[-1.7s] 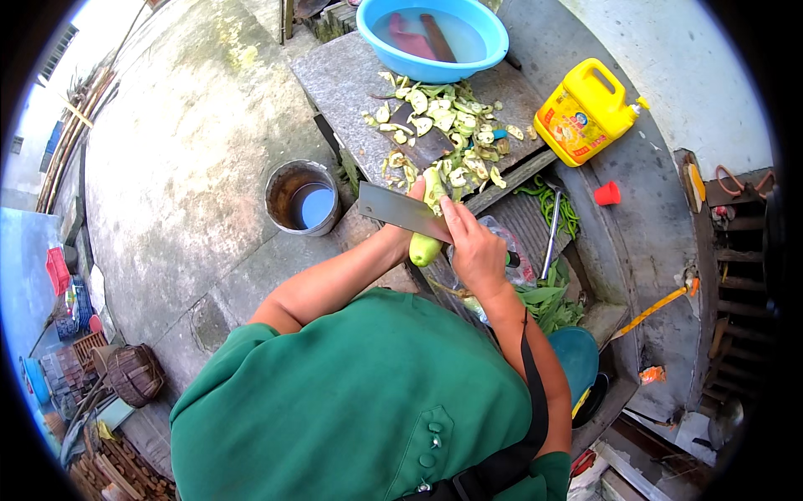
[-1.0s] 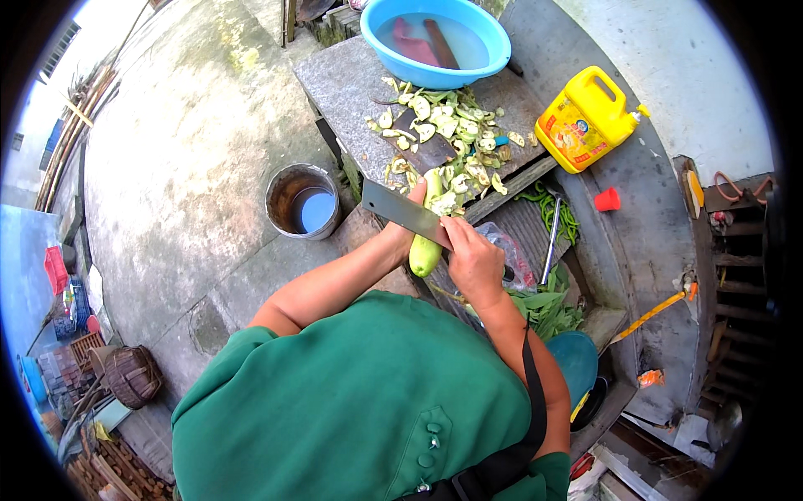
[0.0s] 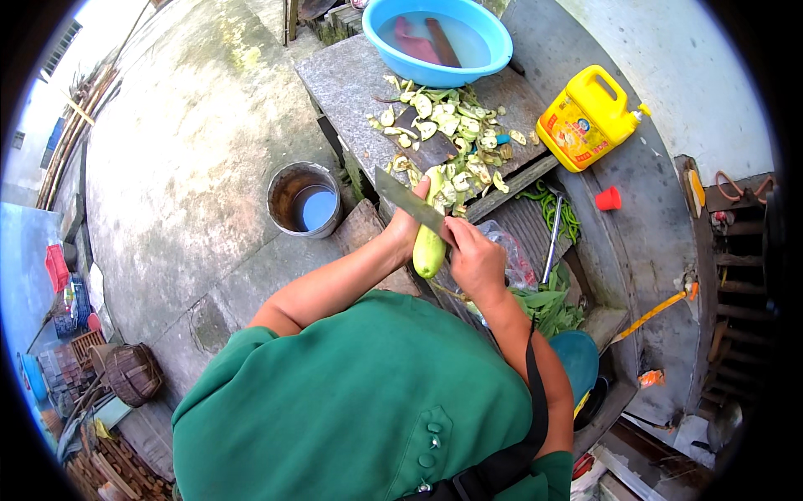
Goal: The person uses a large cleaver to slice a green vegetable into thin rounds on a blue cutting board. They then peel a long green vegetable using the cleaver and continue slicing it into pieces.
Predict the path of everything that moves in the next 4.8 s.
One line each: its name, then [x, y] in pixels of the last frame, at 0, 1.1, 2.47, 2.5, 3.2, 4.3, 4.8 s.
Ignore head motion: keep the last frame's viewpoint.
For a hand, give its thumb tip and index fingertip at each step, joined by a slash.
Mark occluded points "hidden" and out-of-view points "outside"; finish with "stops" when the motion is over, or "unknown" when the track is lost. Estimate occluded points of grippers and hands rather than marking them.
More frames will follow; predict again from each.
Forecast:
cleaver with green and black handle: [415, 207] [417, 212] [482, 156] [487, 154] [406, 183] [457, 149] [482, 123]
long pale green vegetable: [430, 235] [432, 240] [436, 234] [432, 230] [425, 217] [423, 218] [384, 208]
left hand: [427, 177]/[450, 193] [420, 182]/[449, 199] [424, 179]/[444, 191] [421, 178]/[441, 191] [411, 171]/[429, 179] [420, 168]/[439, 185] [381, 163]/[411, 173]
right hand: [458, 237]/[452, 219] [459, 236]/[455, 216] [486, 201]/[479, 178] [486, 199]/[480, 179] [445, 206]/[444, 202] [447, 179]/[447, 185] [483, 154]/[494, 121]

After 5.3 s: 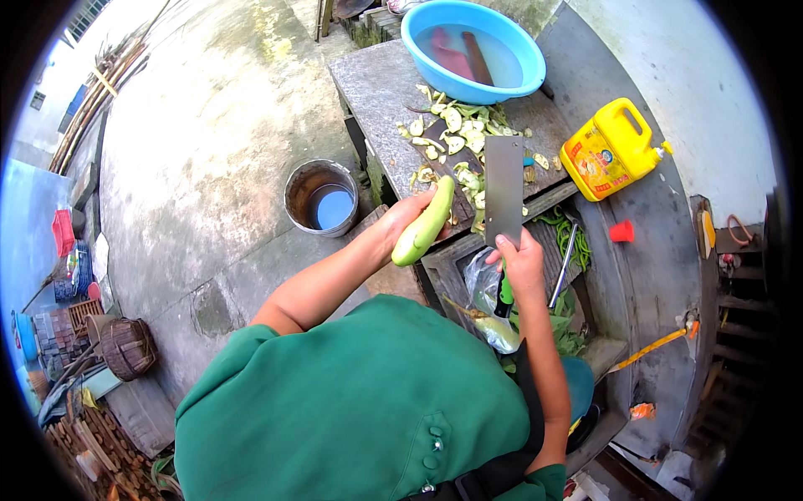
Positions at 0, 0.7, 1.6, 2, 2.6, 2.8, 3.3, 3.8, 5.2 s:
cleaver with green and black handle: [504, 197] [501, 215] [419, 240] [423, 234] [433, 223] [466, 227] [455, 222] [514, 218] [405, 255]
long pale green vegetable: [427, 224] [427, 214] [449, 224] [448, 229] [447, 252] [448, 245] [434, 257] [452, 232] [454, 200]
left hand: [434, 186]/[449, 202] [414, 173]/[440, 187] [447, 205]/[465, 214] [443, 207]/[464, 217] [451, 218]/[472, 229] [450, 214]/[470, 228] [448, 212]/[463, 221] [434, 178]/[457, 186] [443, 180]/[468, 197]
right hand: [499, 235]/[495, 231] [493, 258]/[488, 251] [467, 274]/[464, 249] [467, 269]/[466, 245] [478, 260]/[476, 239] [480, 252]/[479, 234] [475, 261]/[474, 241] [496, 256]/[492, 251] [458, 286]/[451, 262]

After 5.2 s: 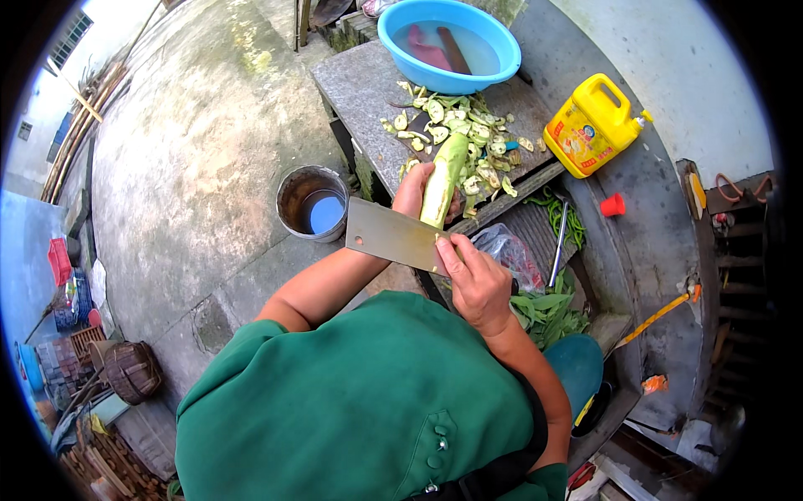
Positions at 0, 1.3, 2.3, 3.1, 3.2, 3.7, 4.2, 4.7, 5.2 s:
cleaver with green and black handle: [400, 238] [445, 191] [395, 200] [404, 202] [430, 182] [468, 154] [460, 174] [508, 184] [576, 323]
long pale green vegetable: [443, 184] [435, 174] [426, 150] [434, 161] [432, 168] [419, 166] [422, 170] [438, 147] [561, 274]
left hand: [431, 165]/[457, 180] [421, 141]/[447, 155] [409, 127]/[435, 139] [417, 137]/[440, 153] [417, 138]/[440, 151] [403, 138]/[433, 149] [399, 144]/[430, 152] [432, 162]/[432, 137] [552, 281]/[565, 260]
right hand: [456, 264]/[446, 240] [467, 220]/[460, 195] [453, 222]/[440, 199] [459, 223]/[450, 205] [462, 220]/[454, 202] [476, 201]/[473, 192] [462, 212]/[457, 206] [498, 223]/[495, 219] [559, 352]/[557, 346]

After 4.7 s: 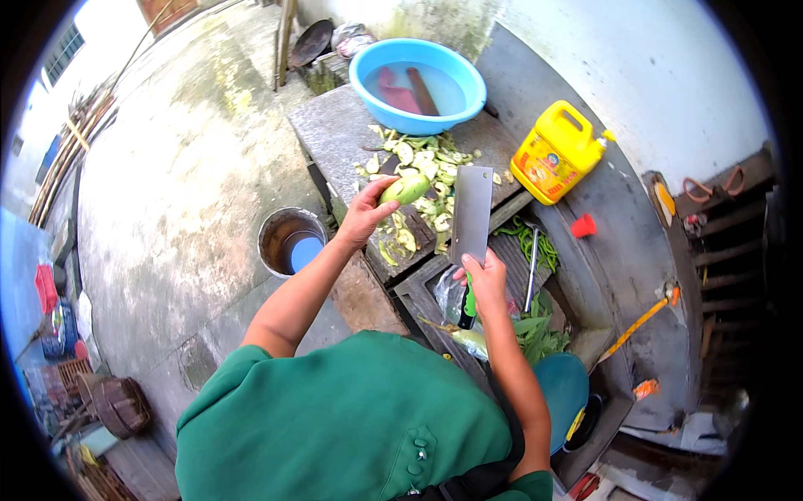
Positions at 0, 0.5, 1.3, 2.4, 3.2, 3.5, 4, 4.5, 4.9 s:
cleaver with green and black handle: [472, 219] [551, 342] [563, 416] [545, 426] [546, 414] [549, 425] [546, 411] [543, 418] [550, 420]
long pale green vegetable: [404, 190] [528, 298] [534, 416] [530, 405] stops
left hand: [398, 205]/[398, 181] [520, 306]/[531, 285] [544, 417]/[540, 411] [531, 422]/[545, 424] stops
right hand: [465, 257]/[462, 253] [537, 371]/[535, 365] [547, 435]/[561, 423] [536, 455]/[540, 448] [535, 446]/[540, 440] [540, 455]/[545, 449] [536, 441]/[542, 435] [534, 448]/[539, 443] [540, 447]/[547, 444]

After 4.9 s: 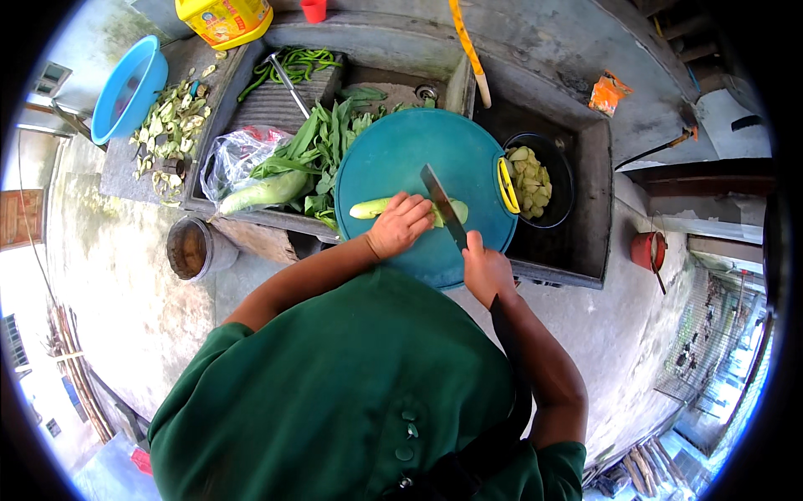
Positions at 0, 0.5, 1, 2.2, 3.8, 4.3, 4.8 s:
cleaver with green and black handle: [445, 209] [427, 200] [440, 219] [427, 214] [411, 197] [423, 212] [411, 193]
left hand: [428, 229]/[431, 218] [419, 228]/[430, 216] [408, 222]/[422, 209] [408, 228]/[422, 216] [409, 227]/[416, 218] [405, 228]/[412, 218] [389, 223]/[403, 212]
right hand: [464, 253]/[472, 242] [452, 252]/[453, 236] [464, 261]/[464, 248] [452, 264]/[454, 250] [441, 246]/[442, 231] [449, 252]/[455, 241] [434, 233]/[440, 220]

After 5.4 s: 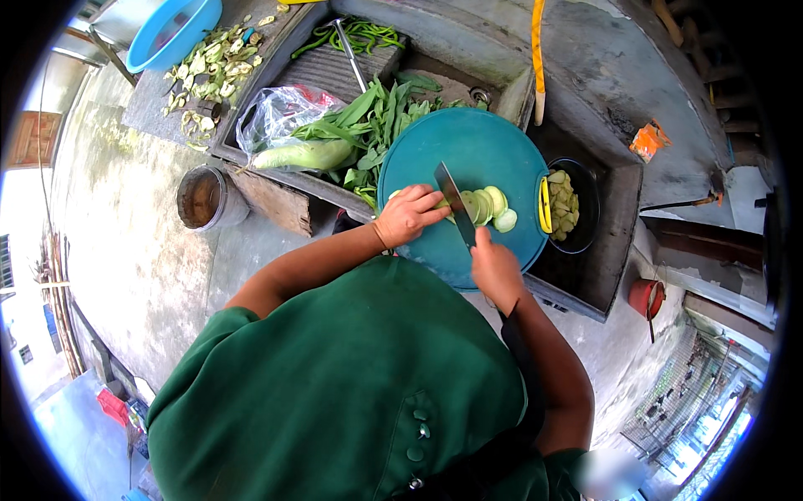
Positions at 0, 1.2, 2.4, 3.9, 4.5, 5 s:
cleaver with green and black handle: [457, 207] [456, 216] [446, 215] [440, 207] [427, 189] [417, 187]
left hand: [427, 216]/[449, 209] [429, 219]/[437, 212] [411, 215]/[430, 205] [404, 214]/[421, 202] stops
right hand: [475, 252]/[480, 239] [475, 256]/[481, 243] [466, 260]/[472, 248] [462, 250]/[469, 236] [448, 230]/[454, 219] [444, 232]/[447, 218]

